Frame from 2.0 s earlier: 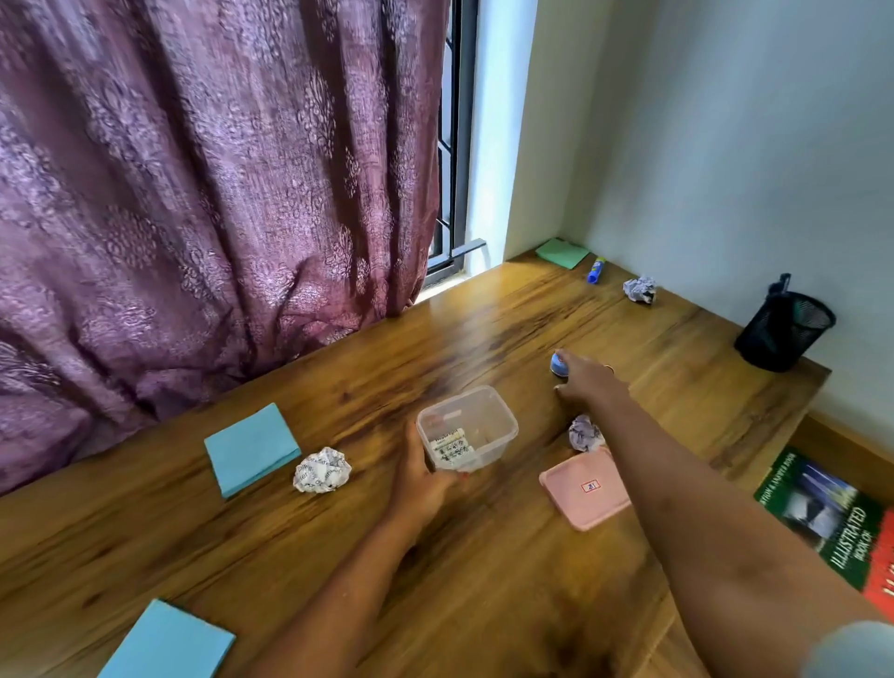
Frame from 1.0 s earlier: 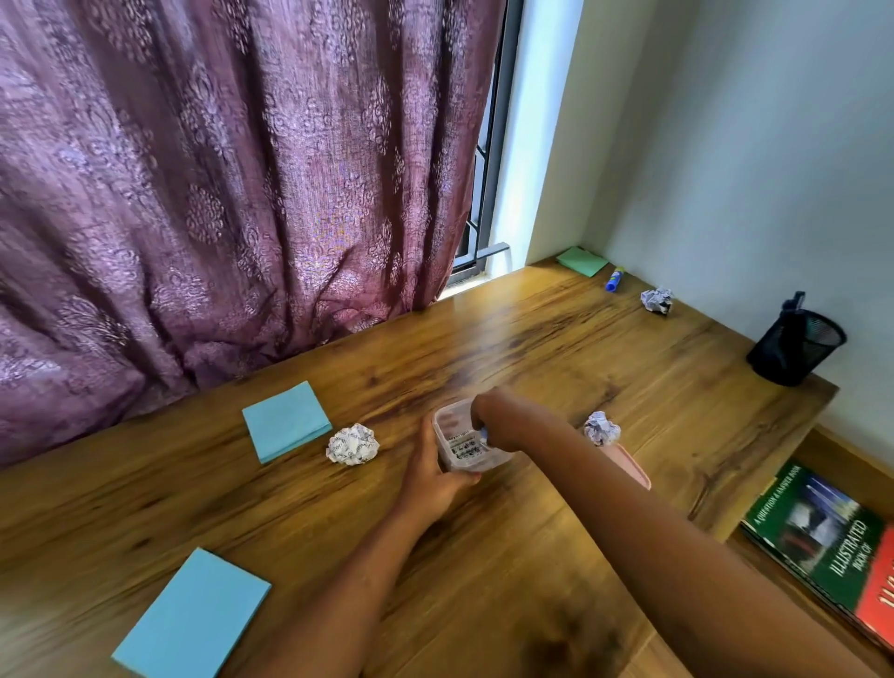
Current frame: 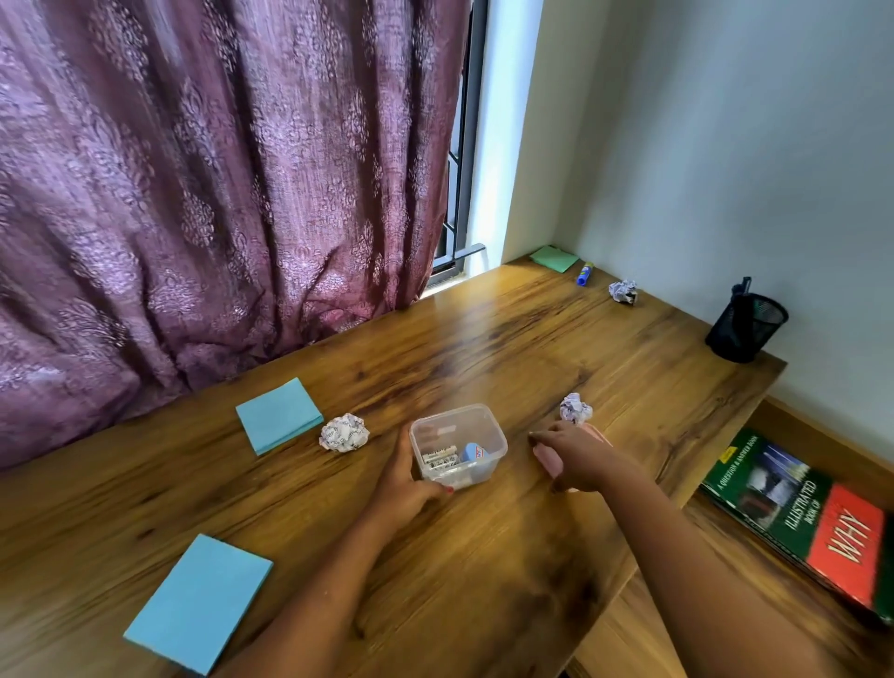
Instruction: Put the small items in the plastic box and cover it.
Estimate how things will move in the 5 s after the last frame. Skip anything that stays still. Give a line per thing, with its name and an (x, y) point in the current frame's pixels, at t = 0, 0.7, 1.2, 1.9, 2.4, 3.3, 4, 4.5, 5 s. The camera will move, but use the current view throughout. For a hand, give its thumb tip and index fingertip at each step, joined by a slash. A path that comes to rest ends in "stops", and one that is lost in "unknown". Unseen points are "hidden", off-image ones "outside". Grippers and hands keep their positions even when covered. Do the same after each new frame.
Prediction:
clear plastic box: (458, 446) (443, 486) (443, 486) (443, 486) (441, 493) (445, 499) (452, 539) outside outside
pink box lid: (555, 459) (549, 492) (537, 462) (426, 459) (442, 455) (442, 463) (451, 520) outside hidden
left hand: (449, 494)/(433, 425) (394, 466)/(407, 418) (400, 438)/(409, 432) (415, 441)/(416, 434) (415, 445)/(413, 435) (424, 461)/(409, 453) (423, 493)/(408, 481) (483, 668)/(473, 652) outside
right hand: (549, 489)/(529, 427) (520, 491)/(533, 444) (519, 469)/(532, 416) (423, 482)/(416, 423) (488, 415)/(483, 434) (487, 459)/(482, 447) (494, 487)/(484, 469) (614, 676)/(592, 646) outside

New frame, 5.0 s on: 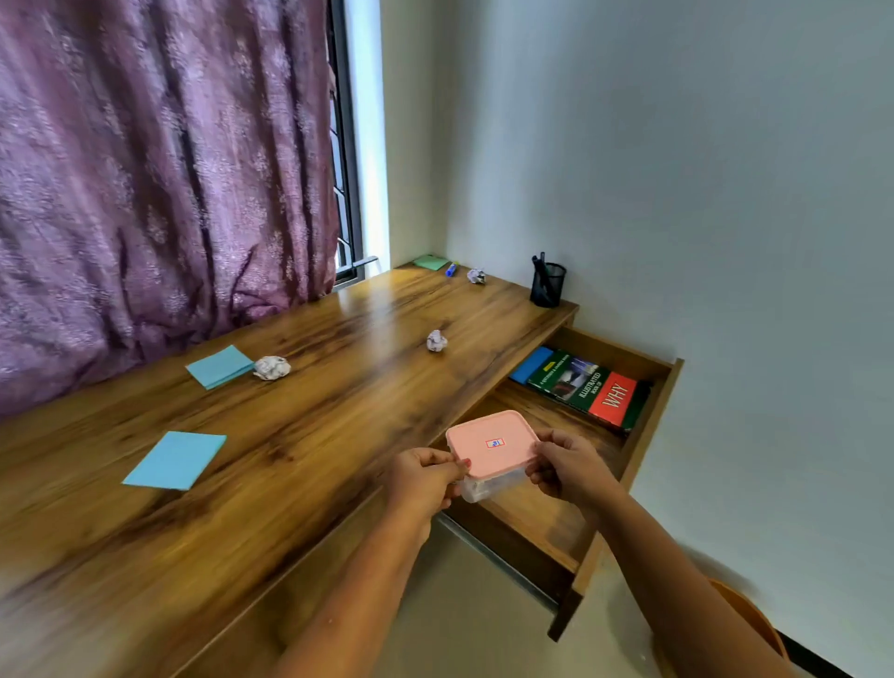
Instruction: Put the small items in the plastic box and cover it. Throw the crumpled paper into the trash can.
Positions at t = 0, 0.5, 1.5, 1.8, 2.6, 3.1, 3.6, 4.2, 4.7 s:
clear plastic box: (493, 481) (553, 463) (550, 465) (550, 465) (550, 465) (550, 465) hidden hidden hidden
pink box lid: (494, 443) (575, 420) (607, 422) (607, 422) (607, 422) (607, 422) hidden hidden hidden
wooden drawer with books: (576, 447) (576, 447) (576, 447) (576, 447) (572, 436) (544, 417) (516, 400) (507, 397) (515, 387)
left hand: (466, 461)/(460, 460) (536, 457)/(524, 460) (557, 474)/(546, 472) (611, 497)/(593, 482) (625, 574)/(605, 512) (553, 514)/(539, 465) (484, 454)/(471, 413) (439, 443)/(427, 410) (458, 480)/(444, 449)
right hand: (534, 444)/(519, 442) (574, 436)/(559, 435) (576, 430)/(567, 423) (617, 457)/(606, 449) (659, 500)/(622, 461) (597, 463)/(564, 429) (546, 414)/(513, 388) (497, 383)/(473, 359) (516, 401)/(487, 383)

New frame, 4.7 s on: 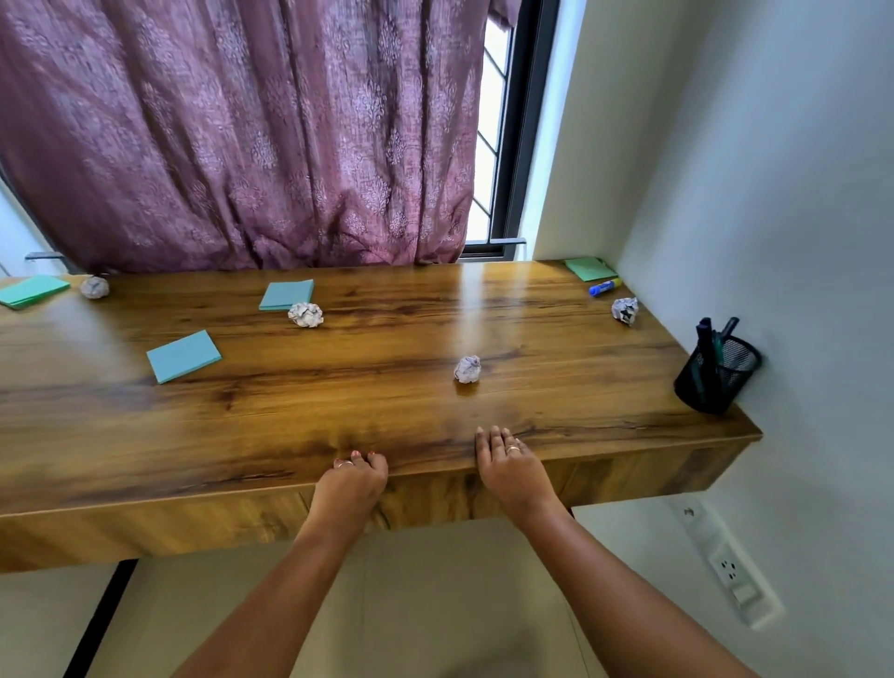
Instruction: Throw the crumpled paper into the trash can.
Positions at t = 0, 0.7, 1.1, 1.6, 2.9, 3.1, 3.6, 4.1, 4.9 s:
crumpled paper ball: (467, 369) (477, 365) (462, 339) (444, 310) (137, 342) (119, 337) (52, 319) (75, 312) (109, 301)
crumpled paper ball: (624, 310) (624, 310) (618, 304) (602, 304) (308, 339) (277, 326) (159, 294) (123, 294) (130, 297)
crumpled paper ball: (306, 315) (306, 315) (306, 315) (306, 315) (288, 313) (252, 300) (143, 265) (121, 269) (132, 267)
left hand: (328, 544)/(350, 498) (494, 371)/(485, 346) (489, 304)/(497, 313) (463, 307)/(461, 309) (157, 335)/(150, 333) (139, 329)/(130, 326) (72, 307)/(54, 305) (84, 276)/(70, 267) (88, 272)/(103, 266)
right hand: (518, 505)/(497, 456) (546, 353)/(542, 342) (612, 309)/(623, 297) (601, 303)/(607, 295) (283, 318)/(289, 299) (244, 303)/(255, 298) (124, 278)/(135, 264) (98, 270)/(117, 266) (112, 258)/(125, 266)

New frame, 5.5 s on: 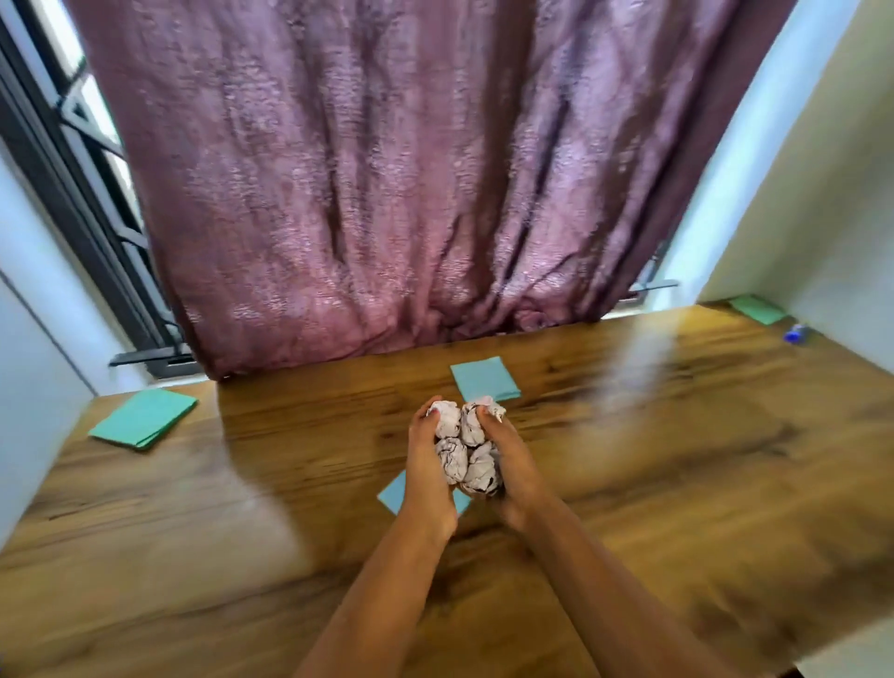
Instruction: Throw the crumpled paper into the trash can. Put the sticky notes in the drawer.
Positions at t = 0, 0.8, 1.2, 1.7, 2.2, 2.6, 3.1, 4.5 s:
crumpled paper ball: (451, 460) outside outside outside outside hidden hidden hidden
crumpled paper ball: (482, 470) outside outside outside outside hidden hidden hidden
crumpled paper ball: (481, 419) outside outside outside outside hidden hidden hidden
crumpled paper ball: (444, 418) outside outside outside outside hidden hidden hidden
left hand: (442, 410)/(450, 403) outside outside outside outside outside outside outside
right hand: (470, 412)/(452, 414) outside outside outside outside outside outside outside

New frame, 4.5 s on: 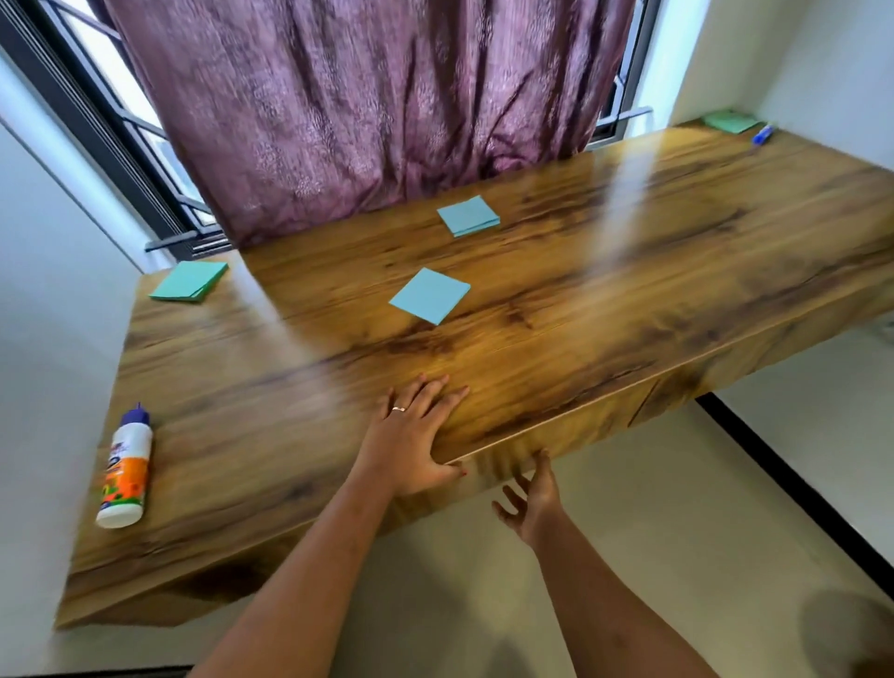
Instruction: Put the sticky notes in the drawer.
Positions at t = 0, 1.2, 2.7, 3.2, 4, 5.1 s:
empty wooden drawer: (433, 489) (420, 589) (458, 641) (469, 538) stops
left hand: (467, 466)/(464, 382) (524, 497)/(500, 420) outside outside/(838, 475) (847, 218)/(837, 212) (727, 128)/(719, 124)
right hand: (542, 448)/(524, 456) (668, 424)/(720, 416) outside outside (888, 258)/(869, 238) (775, 107)/(768, 114)

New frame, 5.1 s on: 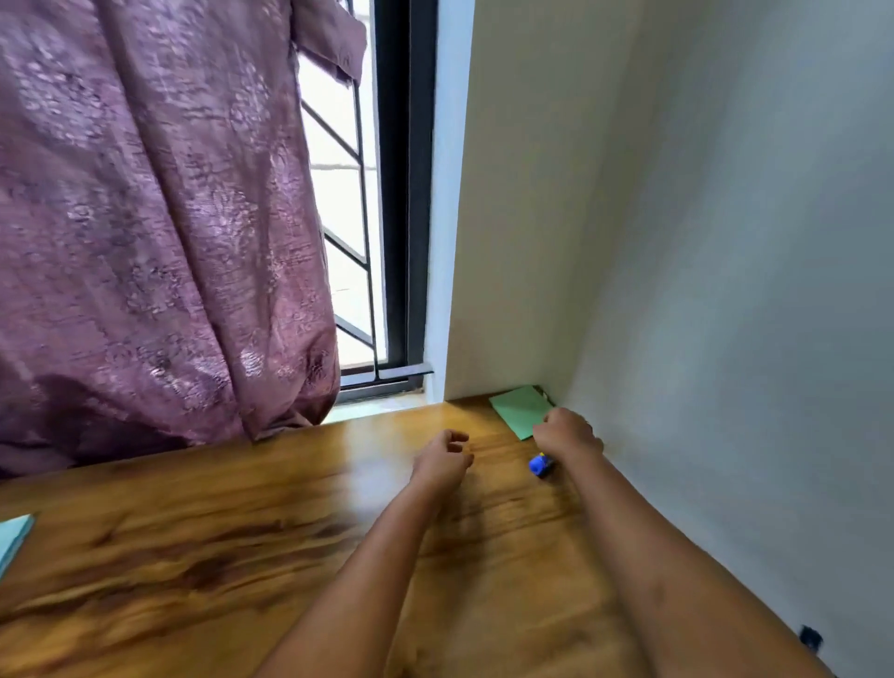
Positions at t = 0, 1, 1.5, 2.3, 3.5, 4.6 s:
green sticky note pad: (522, 410) (464, 444) (341, 516) outside outside hidden
blue sticky note pad: (11, 540) (11, 540) (11, 540) outside outside outside
left hand: (470, 456)/(470, 438) (439, 448)/(416, 440) (310, 550)/(296, 534) outside outside unknown
right hand: (547, 433)/(542, 436) (474, 453)/(494, 449) (410, 517)/(394, 523) outside outside unknown

